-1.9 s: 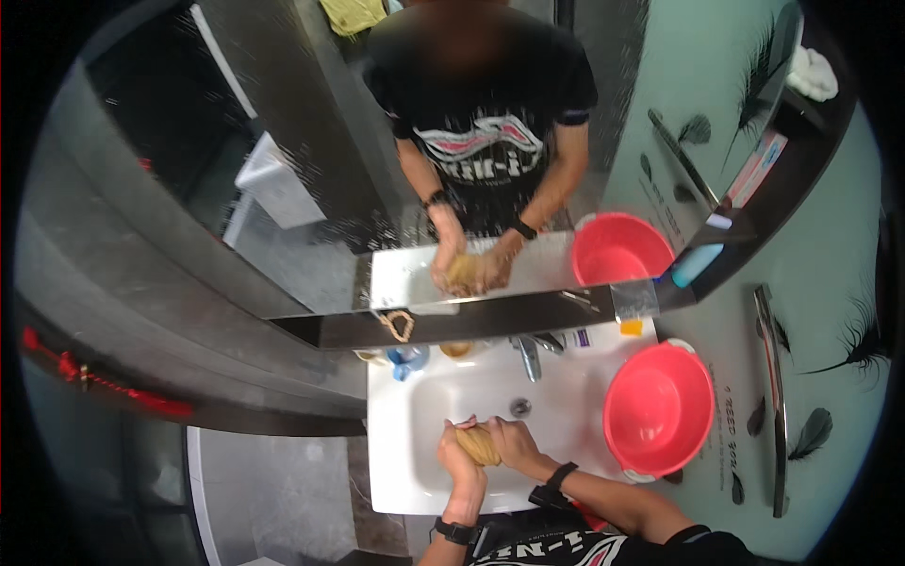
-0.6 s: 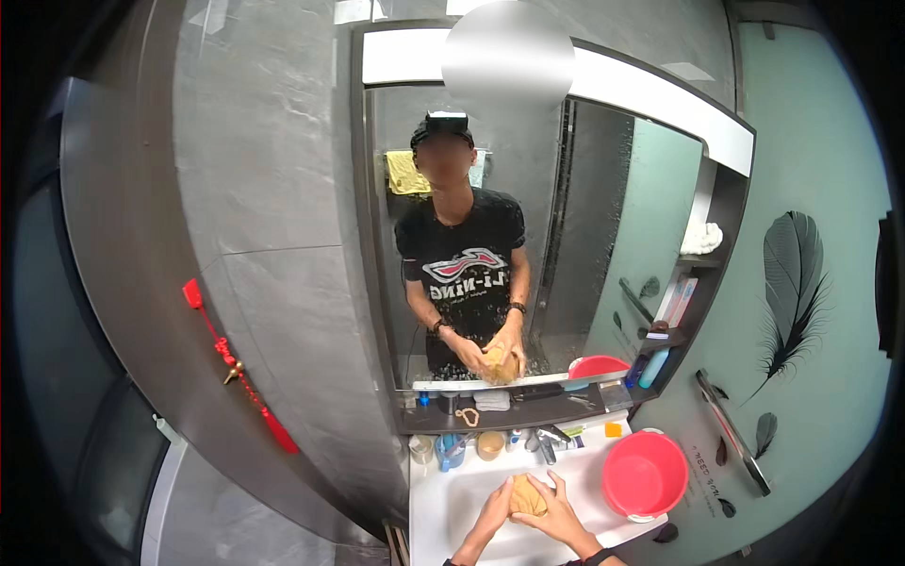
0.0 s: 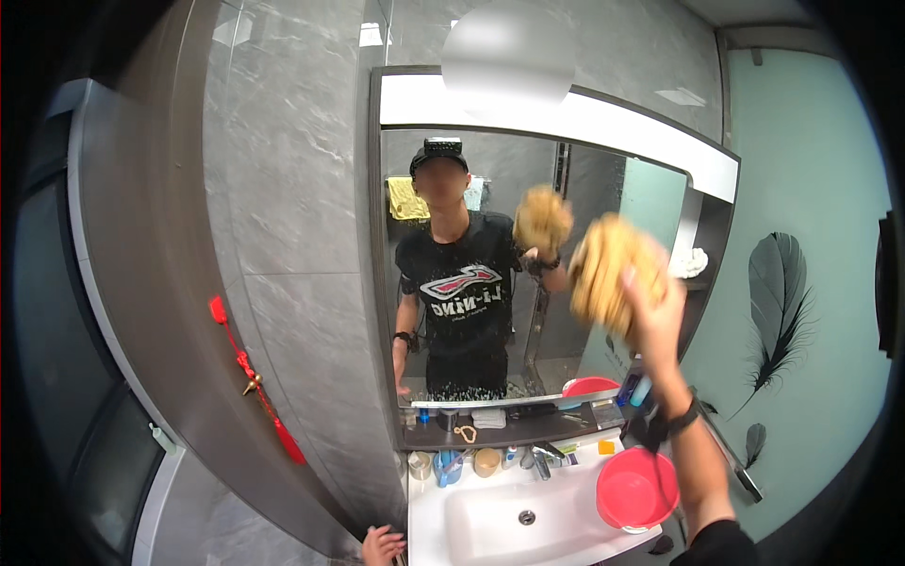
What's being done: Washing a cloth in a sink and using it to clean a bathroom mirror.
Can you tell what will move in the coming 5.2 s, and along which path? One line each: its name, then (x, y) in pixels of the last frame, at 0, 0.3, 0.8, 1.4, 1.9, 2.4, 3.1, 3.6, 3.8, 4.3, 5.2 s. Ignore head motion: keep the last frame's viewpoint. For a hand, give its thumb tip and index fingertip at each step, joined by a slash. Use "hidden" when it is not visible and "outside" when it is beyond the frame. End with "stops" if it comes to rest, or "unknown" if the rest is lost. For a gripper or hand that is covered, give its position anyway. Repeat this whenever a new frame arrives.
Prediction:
yellow cloth: (614, 272) (550, 5) (408, 51) (420, 50) (542, 60) (680, 109) (752, 127) (765, 137) (759, 136) (730, 121) (667, 96)
left hand: (379, 533)/(388, 527) outside/(336, 562) (332, 506)/(326, 498) (390, 308)/(368, 282) (372, 307)/(346, 284) (349, 309)/(325, 288) (352, 309)/(336, 288) (353, 308)/(336, 286) unknown
right hand: (622, 277)/(629, 248) outside (398, 59)/(408, 56) (417, 55)/(424, 45) (539, 71)/(546, 67) (680, 115)/(679, 112) (757, 117)/(758, 115) (778, 119)/(762, 118) (769, 119)/(755, 114) (731, 113)/(734, 103) (661, 99)/(673, 112)

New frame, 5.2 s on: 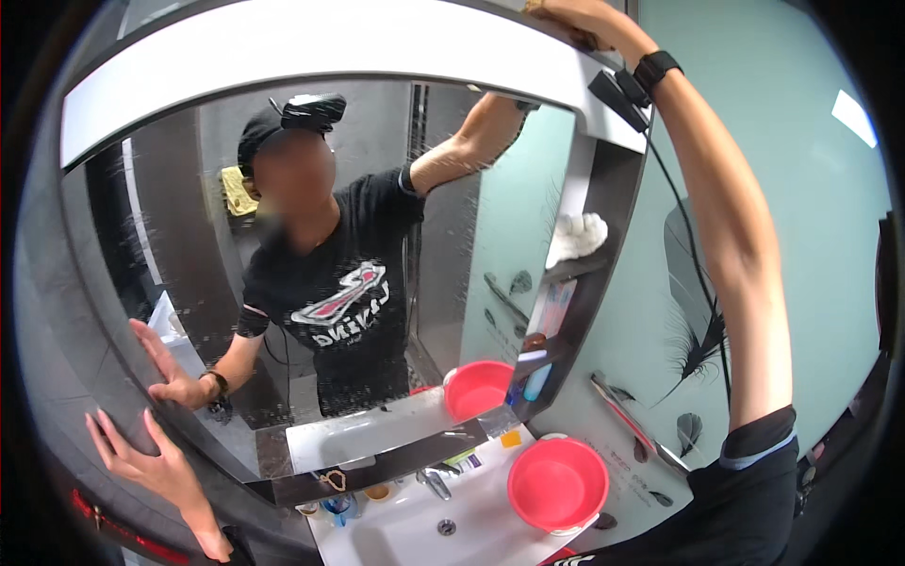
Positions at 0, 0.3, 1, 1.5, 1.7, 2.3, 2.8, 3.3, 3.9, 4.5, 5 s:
yellow cloth: (544, 11) outside (135, 23) (513, 5) (584, 52) (666, 62) (576, 400) (472, 549) (463, 525) (447, 516) (452, 518)
left hand: (135, 415)/(98, 410) (146, 415)/(106, 404) (157, 410)/(121, 399) (136, 412)/(101, 403) (135, 415)/(98, 408) (140, 411)/(104, 400) (235, 502)/(205, 493) (375, 562)/(374, 560) (454, 466)/(461, 471) (419, 505)/(429, 504) (404, 555)/(408, 555)
right hand: (534, 15)/(552, 33) outside (137, 21)/(161, 15) (501, 13)/(506, 10) (580, 51)/(594, 57) (690, 45)/(659, 33) (617, 364)/(579, 347) (475, 538)/(468, 534) (466, 507)/(451, 504) (460, 500)/(445, 501) (466, 508)/(453, 504)

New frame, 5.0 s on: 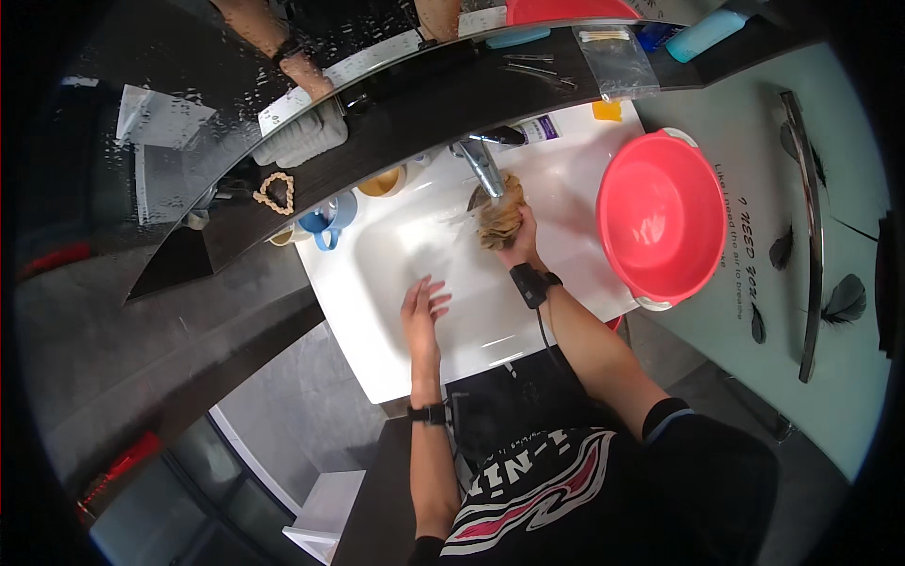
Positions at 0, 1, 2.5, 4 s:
yellow cloth: (498, 215) (516, 233) (480, 243) (488, 231)
left hand: (423, 286)/(431, 279) (488, 209)/(483, 210) (439, 256)/(448, 243) (477, 225)/(463, 223)
right hand: (519, 203)/(501, 191) (537, 223)/(510, 213) (479, 272)/(471, 254) (492, 208)/(483, 214)

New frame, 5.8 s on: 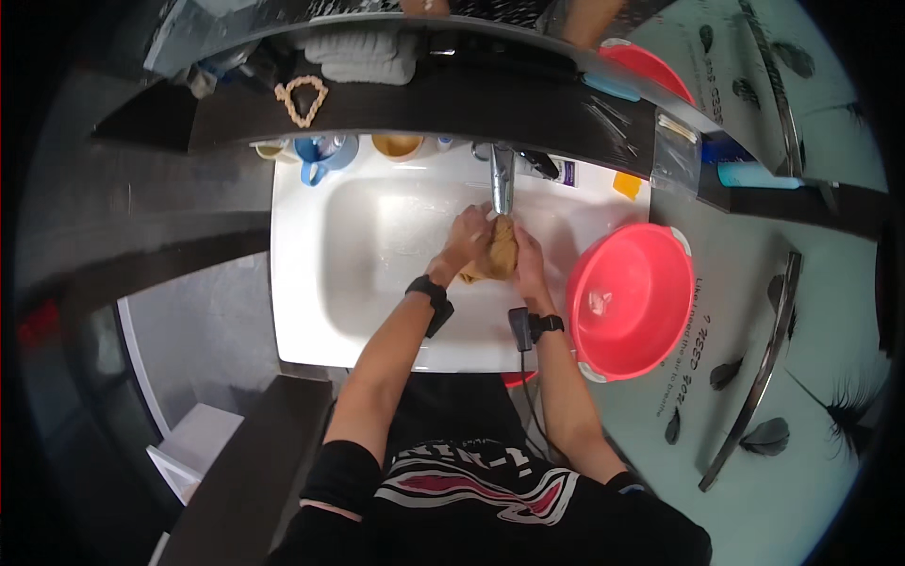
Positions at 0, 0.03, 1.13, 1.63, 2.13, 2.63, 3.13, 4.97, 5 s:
left hand: (493, 224)/(490, 211) (495, 226)/(489, 212) (493, 212)/(489, 204) (473, 209)/(469, 203) (516, 205)/(505, 199) (485, 221)/(482, 210) (501, 209)/(487, 193) (495, 202)/(483, 209) (495, 202)/(484, 208)

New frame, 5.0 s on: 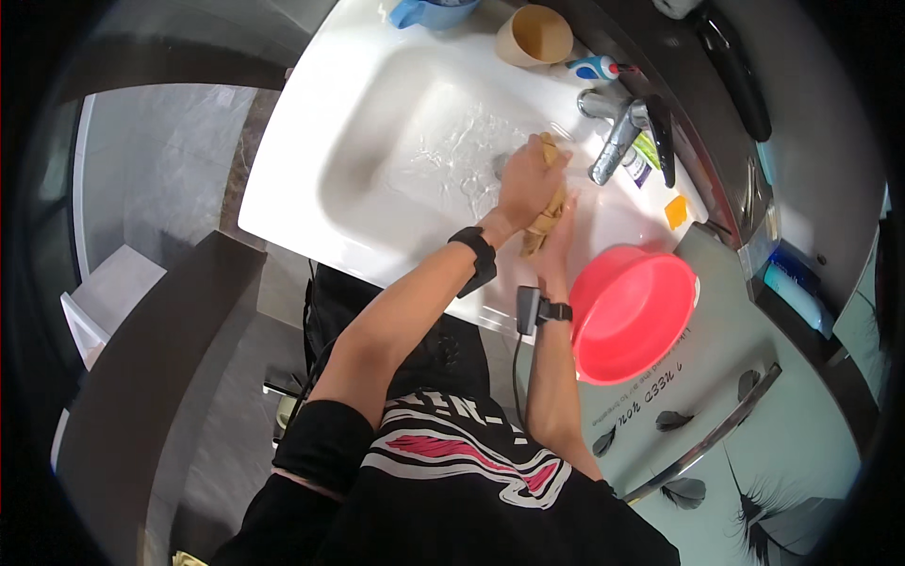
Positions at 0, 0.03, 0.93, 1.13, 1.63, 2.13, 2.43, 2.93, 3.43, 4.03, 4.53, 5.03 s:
yellow cloth: (546, 202) (547, 204) (549, 213) (551, 212) (543, 223) (553, 205) (552, 206) (534, 198) (515, 147) (563, 214) (542, 169) (548, 191)
left hand: (570, 160)/(549, 157) (570, 160)/(550, 157) (568, 177)/(551, 159) (569, 172)/(549, 150) (570, 165)/(553, 166) (562, 169)/(555, 157) (580, 162)/(569, 162) (541, 155)/(532, 142) (444, 163)/(444, 158) (494, 174)/(498, 173) (501, 134)/(503, 126) (562, 157)/(549, 158)
right hand: (572, 195)/(545, 184) (577, 196)/(548, 184) (577, 198)/(551, 188) (575, 198)/(553, 191) (562, 201)/(541, 199) (568, 190)/(544, 187) (567, 184)/(540, 185) (549, 183)/(540, 174) (522, 162)/(532, 141) (570, 234)/(585, 220) (549, 185)/(560, 168) (569, 180)/(546, 178)

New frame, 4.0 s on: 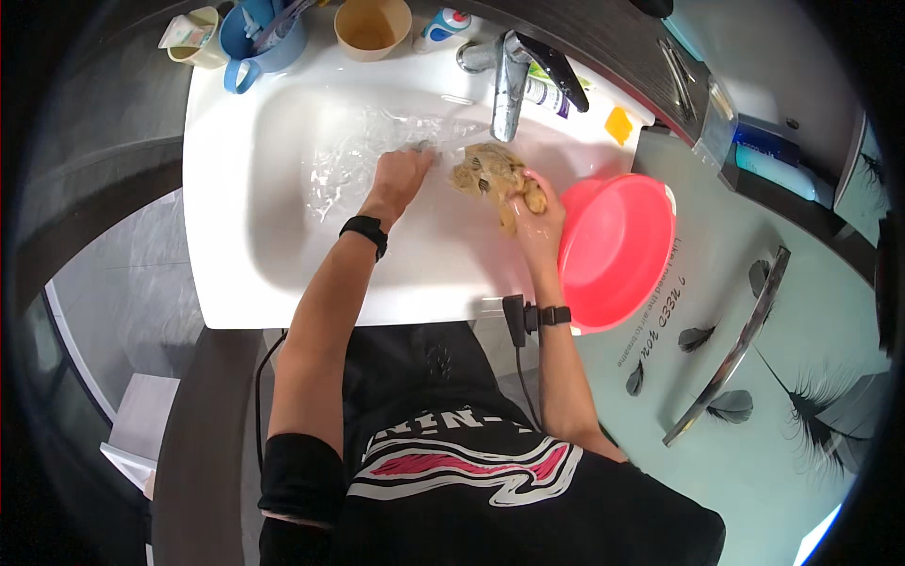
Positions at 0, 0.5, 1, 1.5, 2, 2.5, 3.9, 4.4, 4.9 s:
yellow cloth: (495, 177) (454, 142) (472, 160) (493, 194) (474, 186) (447, 151) (428, 135) (466, 150) (442, 138)
left hand: (418, 164)/(421, 161) (401, 127)/(402, 117) (468, 122)/(458, 127) (501, 149)/(482, 122) (468, 117)/(454, 136) (402, 121)/(403, 114) (379, 160)/(380, 149) (485, 139)/(509, 107) (551, 164)/(578, 114)
right hand: (510, 194)/(520, 173) (467, 155)/(473, 133) (488, 140)/(467, 147) (509, 162)/(492, 163) (489, 154)/(472, 158) (443, 140)/(446, 126) (440, 151)/(441, 119) (451, 160)/(452, 136) (439, 171)/(443, 139)

